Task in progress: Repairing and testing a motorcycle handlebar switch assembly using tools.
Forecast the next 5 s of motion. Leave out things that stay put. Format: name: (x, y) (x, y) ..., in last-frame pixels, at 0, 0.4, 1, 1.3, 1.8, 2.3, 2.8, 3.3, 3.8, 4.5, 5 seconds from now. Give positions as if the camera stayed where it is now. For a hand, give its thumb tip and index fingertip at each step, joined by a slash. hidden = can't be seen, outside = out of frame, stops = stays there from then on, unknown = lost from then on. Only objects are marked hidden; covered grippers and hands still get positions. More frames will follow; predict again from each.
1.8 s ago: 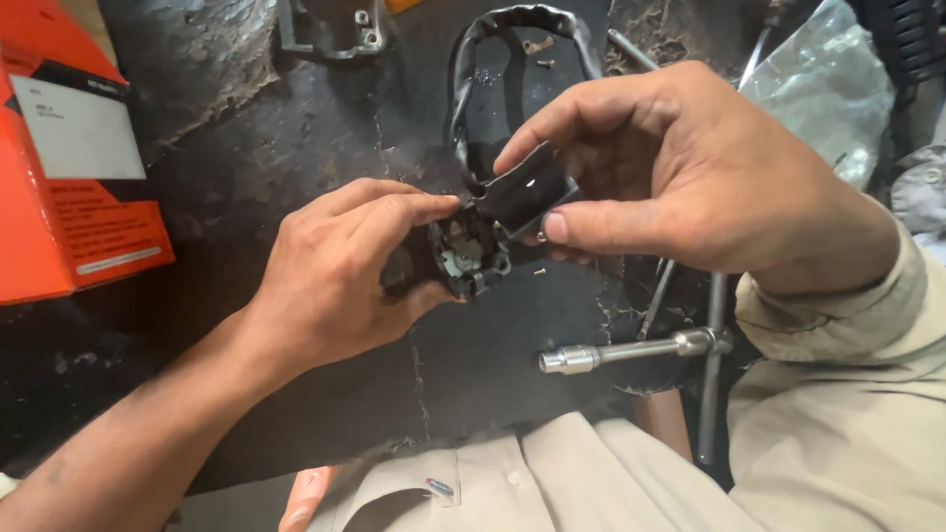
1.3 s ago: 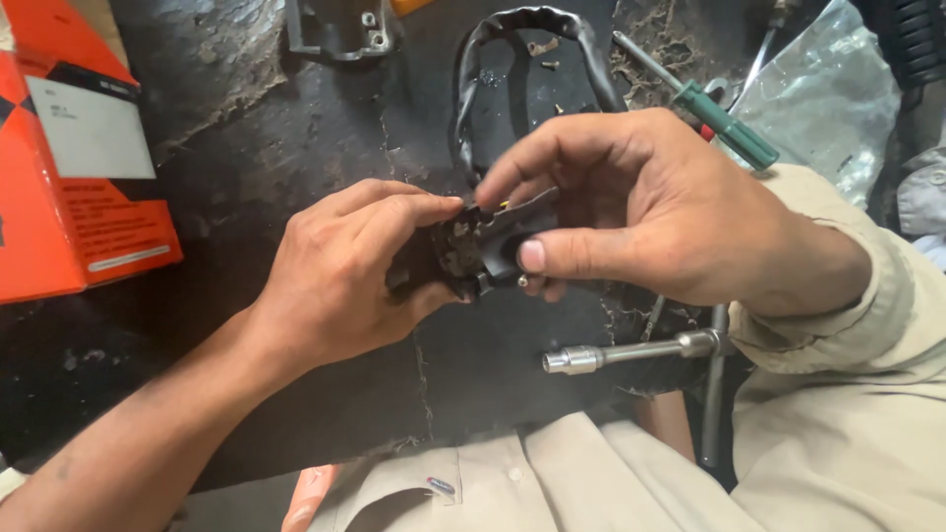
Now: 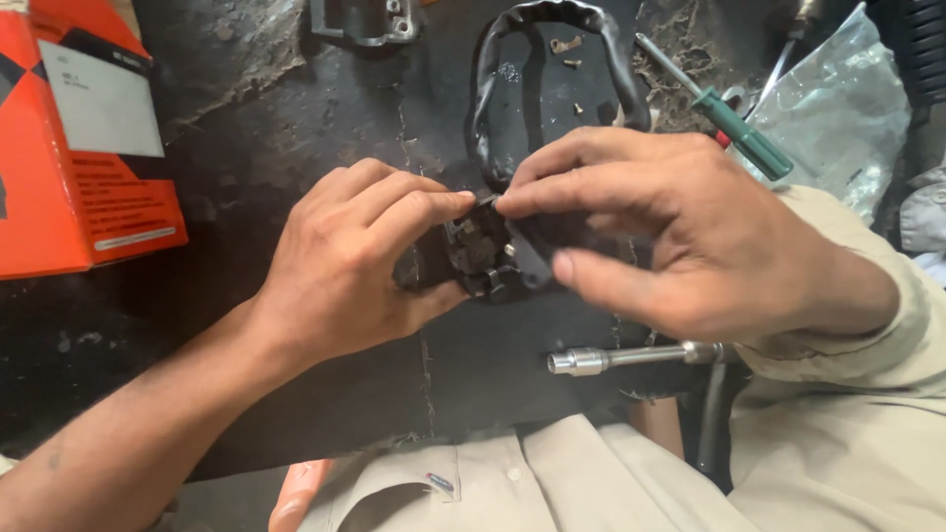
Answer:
black handlebar switch with wiring harness: (476, 247) (459, 251) (457, 251) (469, 247) (484, 249) (473, 248) (467, 250) (464, 251) (467, 251) (478, 254) (476, 258)
black plastic switch cover: (532, 251) (486, 253) (480, 252) (503, 258) (565, 256) (535, 258) (482, 244) (479, 244) (483, 242) (705, 148) outside
right hand: (568, 248)/(515, 210) (528, 277)/(478, 225) (548, 262)/(499, 233) (550, 277)/(522, 245) (584, 273)/(539, 238) (618, 305)/(567, 256) (532, 270)/(505, 253) (543, 283)/(503, 256) (539, 271)/(511, 254) (755, 224)/(806, 211) (817, 72)/(837, 54)

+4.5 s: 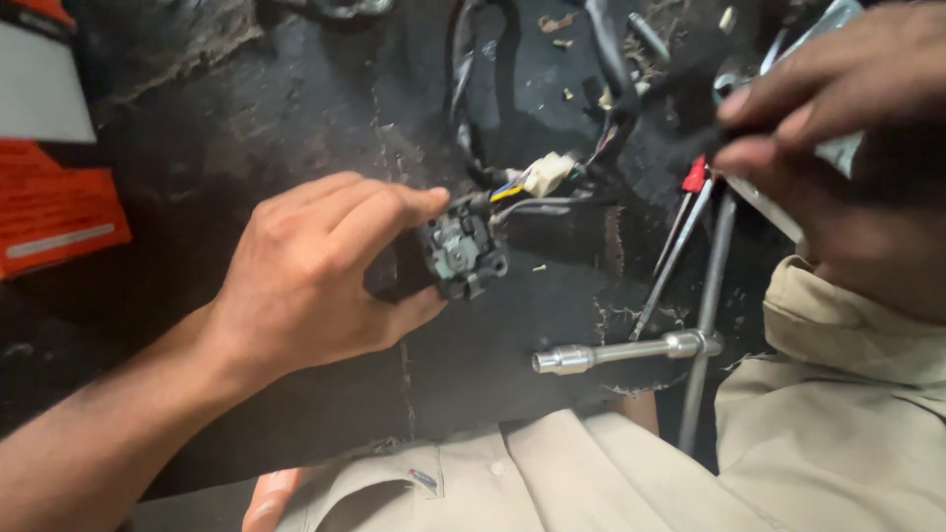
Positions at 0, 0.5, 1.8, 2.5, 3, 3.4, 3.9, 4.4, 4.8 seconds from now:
black plastic switch cover: (698, 136) outside (578, 48) stops
left hand: (426, 288)/(429, 211) (422, 291)/(432, 214) (419, 292)/(432, 219) (424, 293)/(431, 217) (432, 296)/(440, 227) stops
right hand: (746, 215)/(799, 202) (808, 55)/(830, 36) (613, 72)/(623, 55) (628, 82)/(598, 34) (620, 101)/(595, 73) (580, 112)/(573, 87) (588, 114)/(592, 90) (636, 313)/(594, 278) (588, 267)/(555, 240)

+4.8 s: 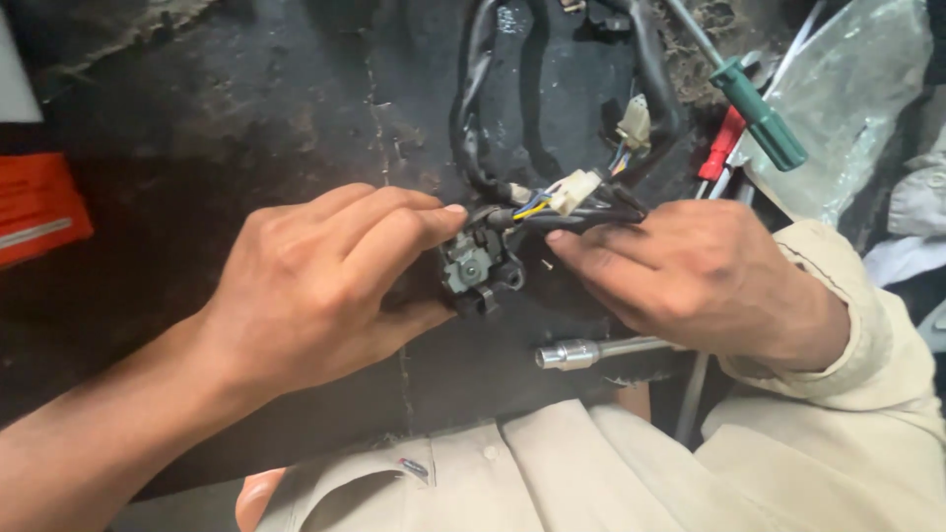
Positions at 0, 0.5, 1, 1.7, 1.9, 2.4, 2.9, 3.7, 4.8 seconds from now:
black handlebar switch with wiring harness: (473, 266) (480, 267) (480, 271) (458, 269) (451, 270) (449, 270) (449, 273) (455, 273) (474, 265)
small silver screw: (547, 266) (551, 278) (555, 291) hidden hidden hidden hidden hidden hidden
right hand: (599, 267)/(567, 238) (575, 277)/(570, 255) (564, 298)/(570, 283) (483, 289)/(481, 272) (497, 287)/(485, 271) (484, 273)/(470, 264) (480, 271)/(457, 258) (475, 273)/(466, 257) (512, 304)/(480, 284)

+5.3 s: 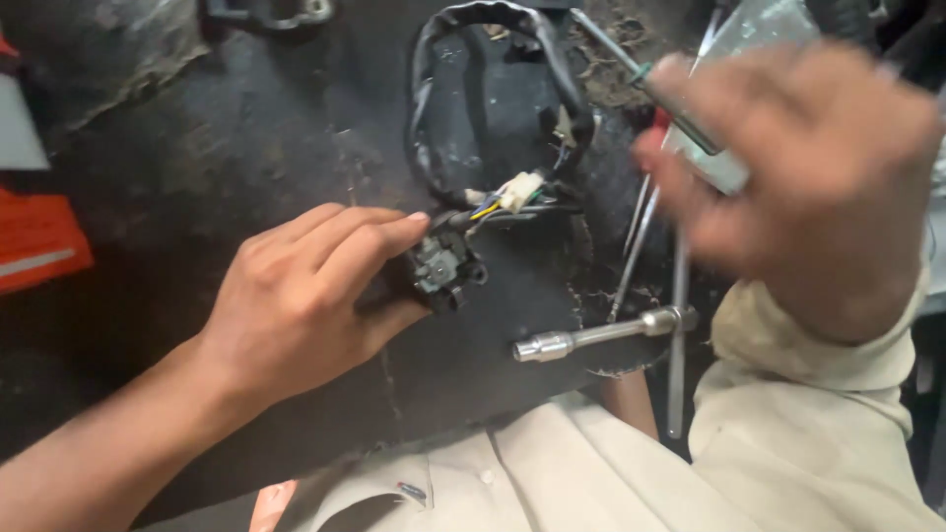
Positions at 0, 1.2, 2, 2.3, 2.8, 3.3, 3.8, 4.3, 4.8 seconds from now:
black handlebar switch with wiring harness: (440, 263) (417, 263) (425, 261) (428, 266) (420, 274) (423, 271) (414, 267) stops
green-handled screwdriver: (659, 96) (459, 293) (464, 314) (467, 310) (456, 295) (464, 283) stops
left hand: (410, 309)/(411, 229) (401, 303)/(406, 225) (403, 302)/(416, 229) (410, 304)/(419, 230) (419, 297)/(417, 230) (400, 286)/(417, 223) (412, 301)/(405, 226) stops
right hand: (637, 163)/(648, 107) (477, 292)/(443, 267) (478, 282)/(451, 281) (475, 285)/(458, 282) (480, 308)/(465, 274) (478, 308)/(471, 271) (467, 295)/(438, 267) stops

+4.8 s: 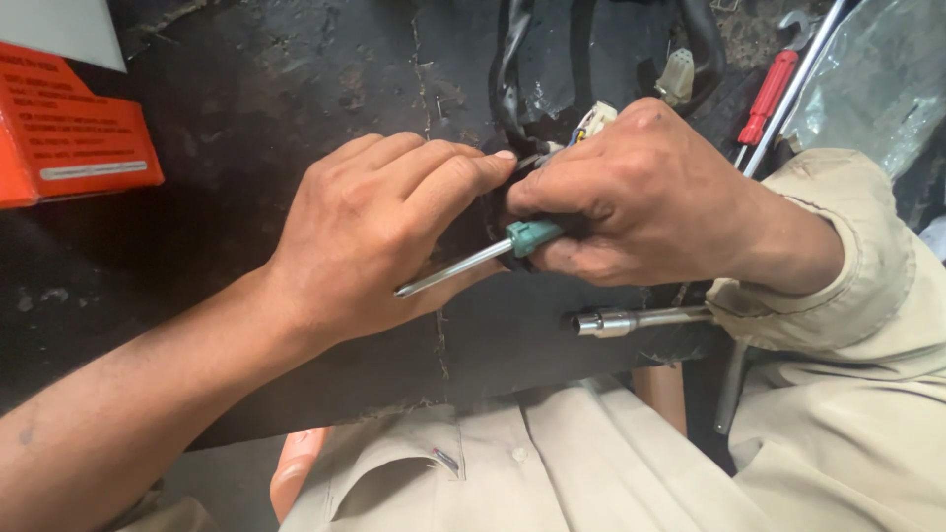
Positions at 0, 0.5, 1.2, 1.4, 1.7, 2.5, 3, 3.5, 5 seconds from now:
green-handled screwdriver: (529, 236) (528, 239) (617, 261) (607, 258) (616, 240) (569, 256) (557, 254) (508, 254) (531, 268)
left hand: (486, 259)/(498, 168) (483, 262)/(498, 171) (480, 263)/(490, 173) (478, 263)/(489, 175) (483, 261)/(493, 173) (475, 270)/(483, 174) (476, 273)/(482, 176) stops
right hand: (543, 250)/(523, 216) (537, 250)/(526, 218) (784, 316)/(654, 256) (747, 304)/(642, 253) (676, 264)/(643, 221) (657, 291)/(611, 222) (660, 289)/(605, 221) (628, 302)/(582, 218) (617, 294)/(584, 238)

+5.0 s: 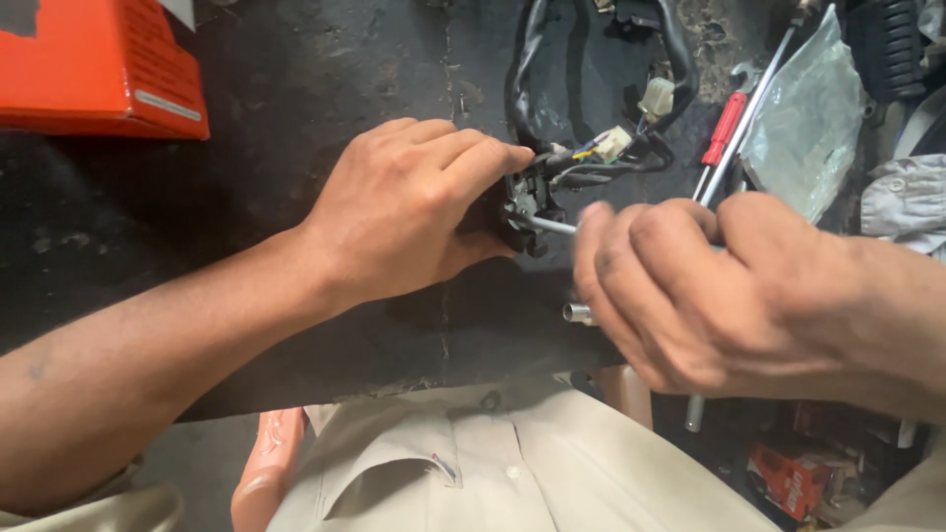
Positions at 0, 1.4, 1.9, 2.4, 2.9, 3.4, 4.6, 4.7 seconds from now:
black handlebar switch with wiring harness: (525, 202) (546, 210) (538, 212) (539, 208) (536, 212) (538, 205) stops
green-handled screwdriver: (568, 229) hidden (578, 253) (584, 248) (591, 244) (580, 238) (583, 225) (579, 228)
left hand: (498, 253)/(515, 159) (506, 237)/(530, 166) (514, 239)/(524, 169) (508, 242)/(521, 173) (504, 250)/(533, 161) (504, 243)/(532, 155) stops
right hand: (640, 253)/(616, 202) (569, 343)/(612, 299) (597, 253)/(618, 247) (604, 267)/(640, 243) (635, 313)/(654, 264) (612, 322)/(628, 267) (602, 323)/(625, 239) (606, 323)/(623, 234)

